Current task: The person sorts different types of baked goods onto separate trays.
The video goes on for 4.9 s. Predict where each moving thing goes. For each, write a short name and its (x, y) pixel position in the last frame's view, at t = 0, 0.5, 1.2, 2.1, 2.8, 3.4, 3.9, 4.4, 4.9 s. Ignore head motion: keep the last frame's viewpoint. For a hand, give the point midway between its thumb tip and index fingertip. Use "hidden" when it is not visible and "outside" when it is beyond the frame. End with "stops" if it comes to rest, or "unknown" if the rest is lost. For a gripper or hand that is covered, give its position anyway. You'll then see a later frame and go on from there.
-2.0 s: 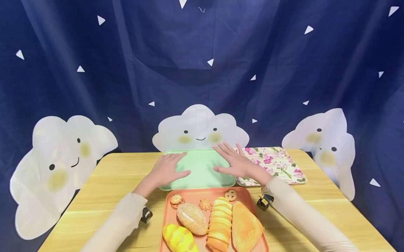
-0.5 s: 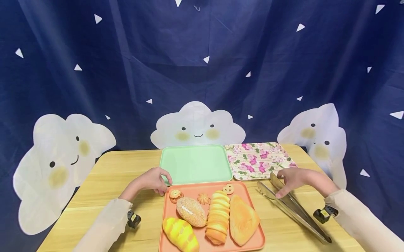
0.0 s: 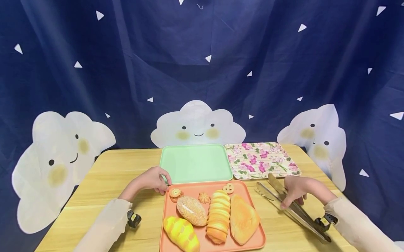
metal tongs: (294, 207) (289, 188) (252, 154) (228, 168) (221, 186) (222, 180) (239, 149) (260, 142) (256, 147)
oval sesame bread roll: (192, 211) (192, 211) (192, 211) (192, 211) (192, 211) (192, 199) (210, 151) (233, 139) (233, 148)
right hand: (289, 206) (288, 186) (247, 156) (227, 171) (222, 194) (225, 186) (244, 157) (262, 149) (260, 155)

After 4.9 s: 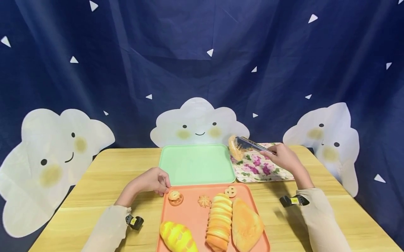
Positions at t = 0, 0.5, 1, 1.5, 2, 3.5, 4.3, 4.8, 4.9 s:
metal tongs: (261, 148) (260, 151) (263, 151) (264, 149) (254, 150) (213, 211) (213, 203) (225, 182) (230, 175)
yellow striped croissant: (178, 238) (178, 238) (178, 238) (178, 238) (178, 238) (178, 238) (178, 229) (187, 199) (193, 189)
right hand: (265, 157) (266, 158) (268, 158) (267, 157) (254, 155) (209, 213) (217, 211) (230, 189) (233, 183)

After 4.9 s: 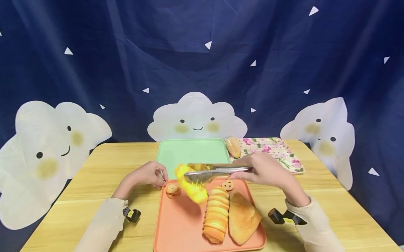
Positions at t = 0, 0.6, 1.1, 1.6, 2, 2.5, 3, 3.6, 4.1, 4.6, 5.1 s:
metal tongs: (227, 169) (261, 140) (277, 134) (277, 137) (272, 140) (272, 143) (272, 144) (273, 142) (270, 138) (248, 141) (234, 165)
yellow striped croissant: (191, 183) (224, 142) (244, 131) (250, 135) (248, 142) (248, 146) stops
right hand: (231, 177) (264, 145) (278, 137) (278, 142) (275, 147) (271, 147) (271, 147) (272, 146) (270, 142) (250, 143) (237, 165)

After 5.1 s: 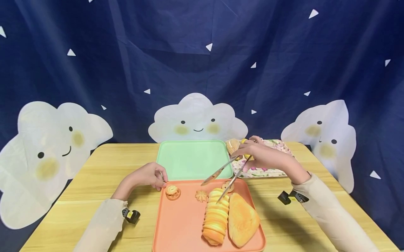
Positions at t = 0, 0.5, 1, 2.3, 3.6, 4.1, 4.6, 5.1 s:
metal tongs: (235, 167) (229, 173) (229, 172) (236, 159) (303, 134) (308, 141) (305, 143) (305, 145)
long ridged bread roll: (216, 216) (213, 216) (204, 214) (200, 187) (263, 134) (272, 140) (272, 144) (273, 146)
right hand: (237, 167) (231, 173) (231, 172) (237, 158) (307, 134) (311, 140) (308, 142) (308, 144)

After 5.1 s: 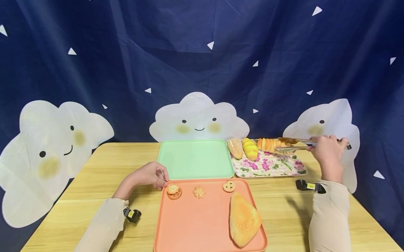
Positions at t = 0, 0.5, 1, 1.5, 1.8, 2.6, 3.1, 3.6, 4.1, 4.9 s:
metal tongs: (307, 145) (308, 145) (304, 142) (288, 136) (267, 140) (248, 178) (248, 184) (246, 184) (238, 175) (253, 147)
flat triangular bread: (244, 219) (244, 219) (244, 219) (244, 219) (244, 219) (244, 219) (244, 219) (242, 221) (225, 209) (227, 171)
right hand: (310, 143) (309, 145) (307, 142) (288, 135) (268, 139) (253, 175) (251, 181) (248, 181) (243, 172) (259, 146)

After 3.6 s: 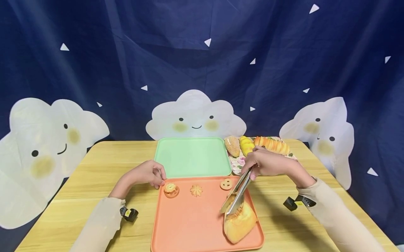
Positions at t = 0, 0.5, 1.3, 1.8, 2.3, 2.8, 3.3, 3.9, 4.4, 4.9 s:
metal tongs: (243, 182) (236, 173) (251, 146) (281, 133) (296, 133) (302, 141) (303, 146) (303, 147) (303, 147) (296, 141)
flat triangular bread: (239, 219) (223, 207) (225, 169) (248, 147) (264, 146) (272, 152) (275, 160) stops
right hand: (245, 180) (240, 170) (256, 145) (287, 132) (301, 133) (304, 140) (306, 145) (305, 146) (306, 147) (299, 140)

